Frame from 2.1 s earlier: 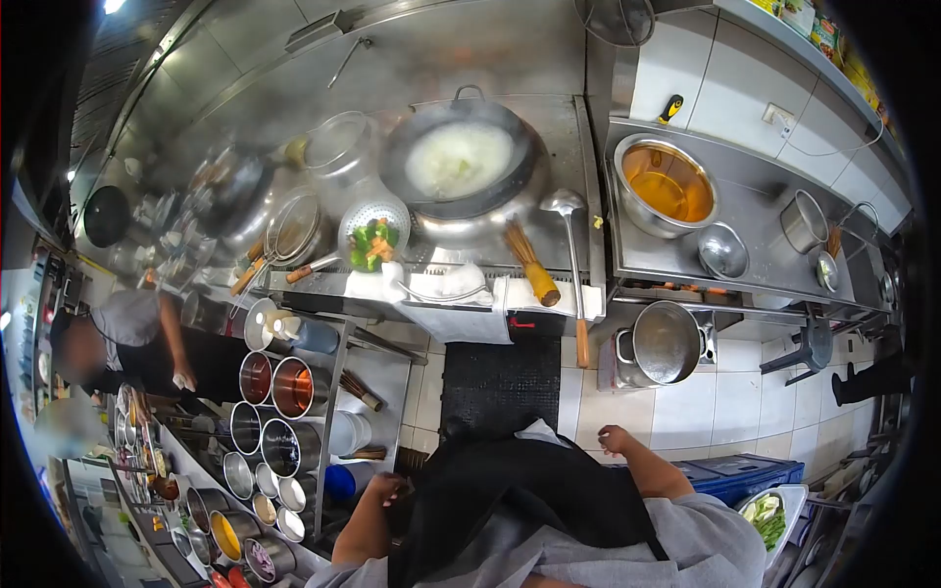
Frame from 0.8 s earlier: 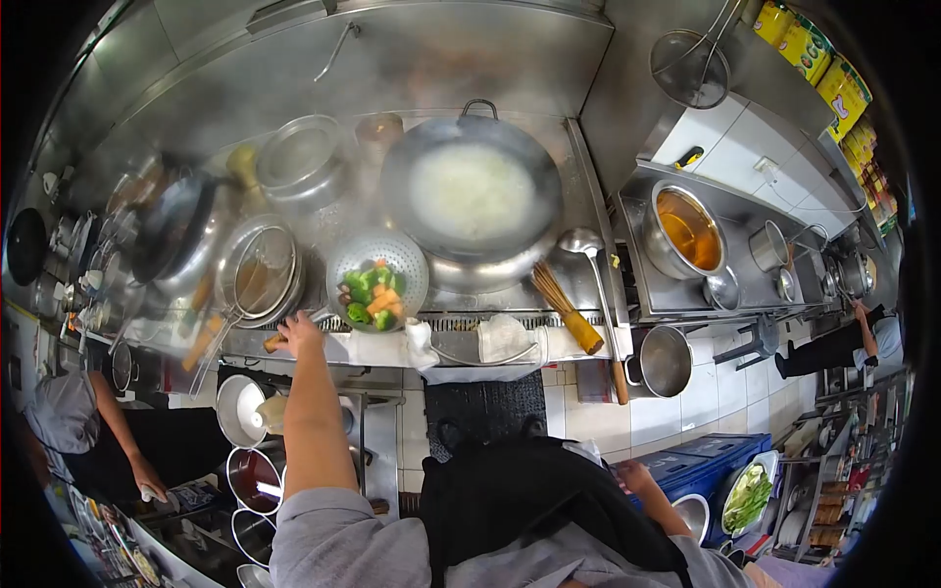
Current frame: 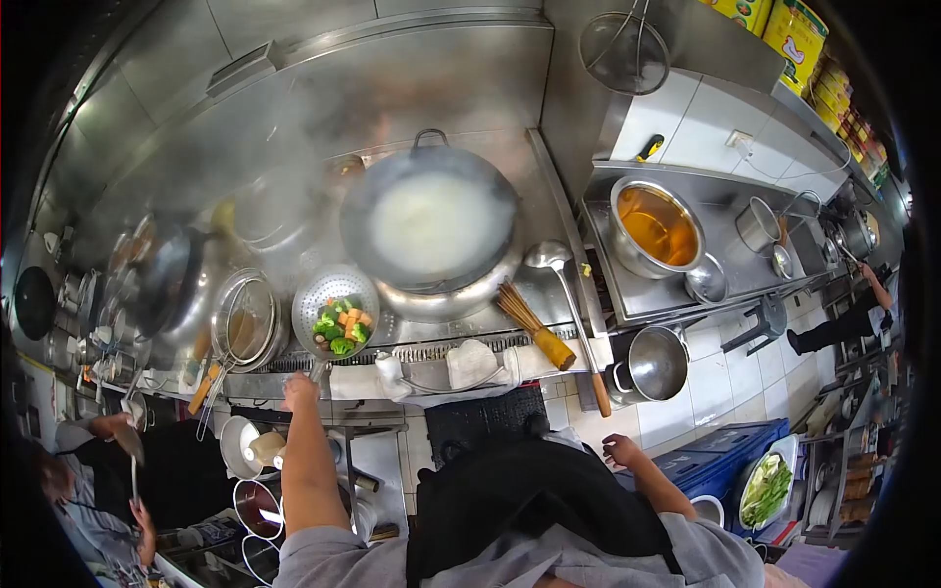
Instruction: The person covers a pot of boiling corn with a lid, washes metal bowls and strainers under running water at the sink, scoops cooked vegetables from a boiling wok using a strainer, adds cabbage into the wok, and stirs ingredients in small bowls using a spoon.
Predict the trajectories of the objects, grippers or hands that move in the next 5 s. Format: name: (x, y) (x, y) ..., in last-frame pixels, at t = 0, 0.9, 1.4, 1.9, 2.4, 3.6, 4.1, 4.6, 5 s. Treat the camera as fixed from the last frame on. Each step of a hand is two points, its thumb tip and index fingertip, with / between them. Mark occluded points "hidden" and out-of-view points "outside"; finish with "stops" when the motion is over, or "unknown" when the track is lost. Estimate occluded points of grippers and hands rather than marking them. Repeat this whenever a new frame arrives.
large white towel: (459, 394) (450, 401) (450, 409) (463, 431) (471, 438) (474, 442) stops
left hand: (316, 386)/(303, 376) (414, 422)/(404, 407) (434, 449)/(429, 440) (498, 505)/(490, 504) (489, 515)/(476, 510) (486, 522)/(476, 519) (490, 520)/(478, 516) stops
right hand: (604, 448)/(602, 444) (608, 487)/(605, 481) (617, 477)/(614, 468) (634, 463)/(630, 457) (638, 451)/(633, 445) (632, 462)/(627, 458) (636, 468)/(627, 459) stops

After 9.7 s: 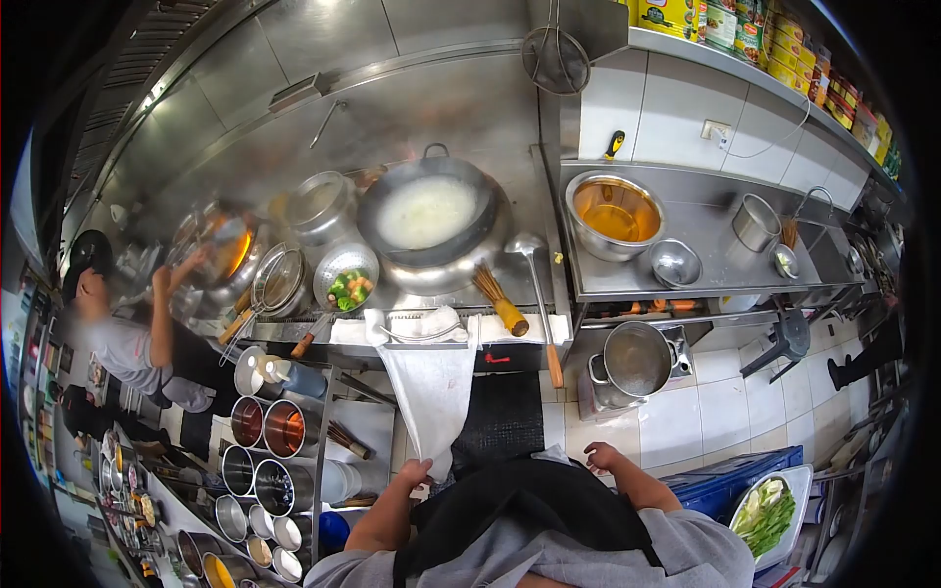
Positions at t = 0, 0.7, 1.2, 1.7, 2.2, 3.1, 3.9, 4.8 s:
large white towel: (431, 390) (436, 365) stops
left hand: (432, 463)/(428, 470) (430, 466)/(428, 467) (429, 470)/(428, 469) (437, 461)/(436, 462) (444, 454)/(446, 454) (433, 471)/(436, 471) (430, 476)/(432, 480) (438, 467)/(439, 469)

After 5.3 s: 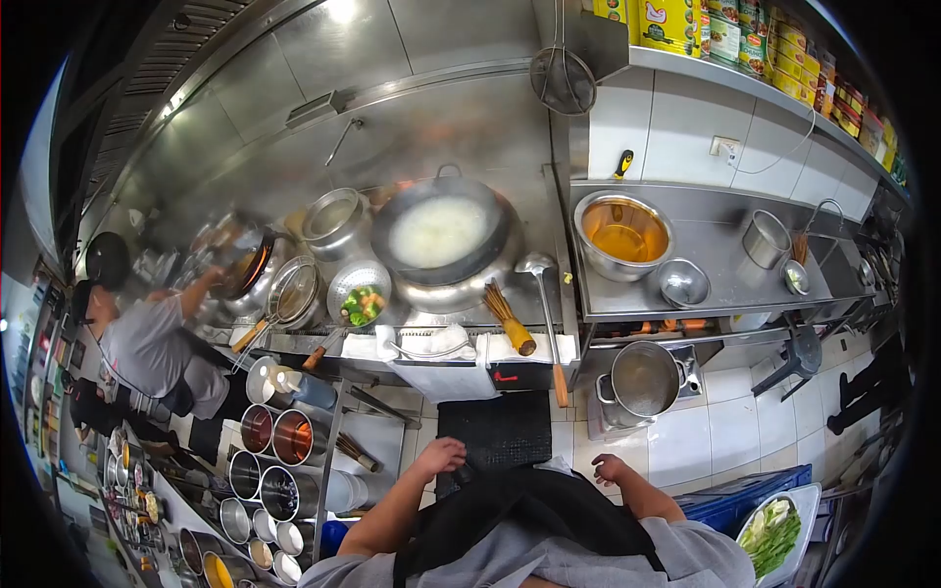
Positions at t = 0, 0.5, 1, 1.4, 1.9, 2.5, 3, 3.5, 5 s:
left hand: (457, 450)/(463, 448) (480, 512)/(619, 457) outside (523, 566)/(583, 569) (412, 518)/(430, 498) outside (177, 569)/(188, 564) (158, 556)/(162, 551) (292, 515)/(301, 503)
right hand: (597, 472)/(592, 465) (596, 471)/(590, 464) (601, 478)/(595, 471) (605, 477)/(598, 468) (600, 507)/(594, 500) outside outside (203, 582)/outside (414, 479)/(409, 458)

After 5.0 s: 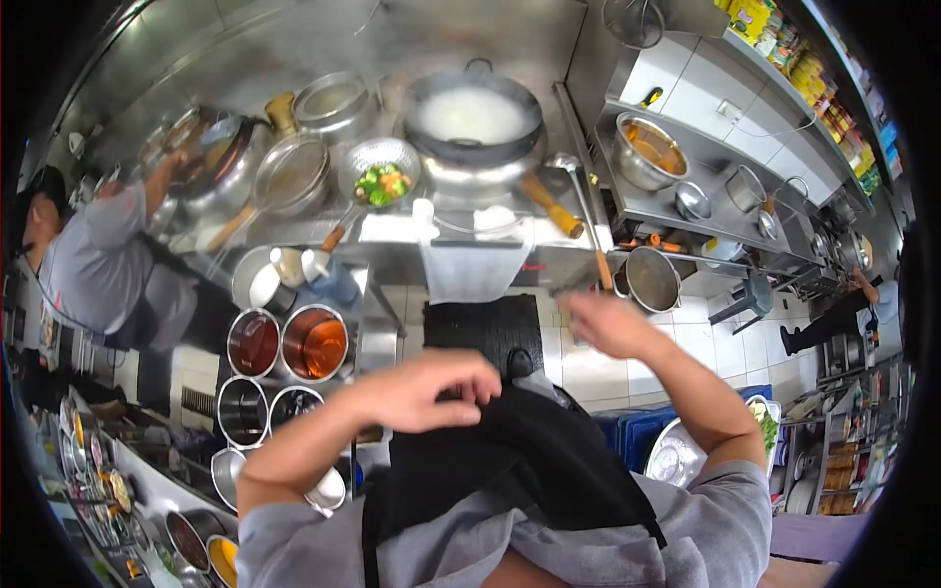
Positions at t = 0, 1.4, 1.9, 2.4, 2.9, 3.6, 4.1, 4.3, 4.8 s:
small steel bowl: hidden hidden outside outside outside (419, 114) (429, 102) (411, 210) (411, 573)
green vegetable pieces: hidden hidden outside outside outside (428, 103) (520, 75) hidden hidden
left hand: (482, 419)/(494, 393) (547, 513)/(571, 510) (416, 344)/(418, 339) outside outside (407, 134)/(395, 90) (427, 115)/(411, 80) (408, 243)/(371, 206) (439, 567)/outside
right hand: (580, 336)/(570, 313) (603, 373)/(602, 366) (534, 325)/(529, 324) (504, 318)/(500, 320) (477, 342)/(469, 346) (581, 299)/(574, 296) (603, 284)/(591, 281) (575, 249)/(562, 248) (474, 305)/(463, 314)

